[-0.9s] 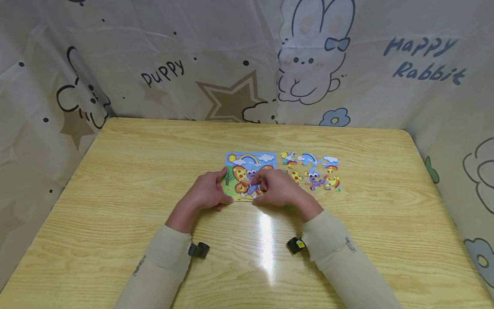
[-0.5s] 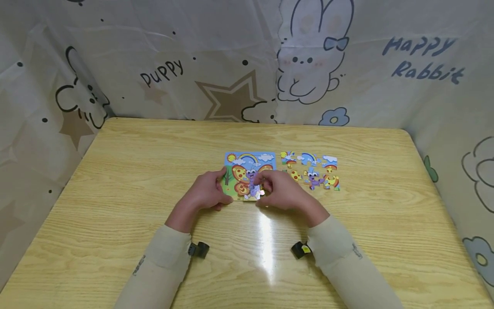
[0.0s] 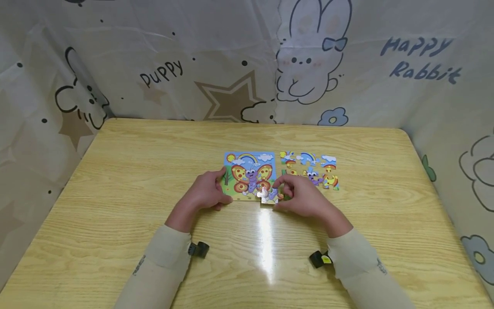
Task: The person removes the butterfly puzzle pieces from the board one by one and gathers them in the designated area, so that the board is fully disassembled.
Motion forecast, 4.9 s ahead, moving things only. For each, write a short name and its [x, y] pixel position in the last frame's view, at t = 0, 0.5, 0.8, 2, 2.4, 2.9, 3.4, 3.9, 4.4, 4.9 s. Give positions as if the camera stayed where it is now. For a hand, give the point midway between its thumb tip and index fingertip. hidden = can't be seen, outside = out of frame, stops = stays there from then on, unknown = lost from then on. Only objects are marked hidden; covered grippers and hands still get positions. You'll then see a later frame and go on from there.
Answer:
puzzle piece with purple butterfly body: [269, 196] [291, 196] [302, 198] [314, 201] hidden hidden hidden hidden hidden hidden
corner puzzle piece with orange wing and grass: [266, 187] [266, 187] [266, 187] [266, 187] [266, 187] [266, 187] [265, 189] [265, 188] [277, 189] [293, 193]
right hand: [272, 198] [293, 198] [303, 199] [314, 200] [295, 192] [267, 187] [266, 186] [266, 188] [277, 190] [294, 194]

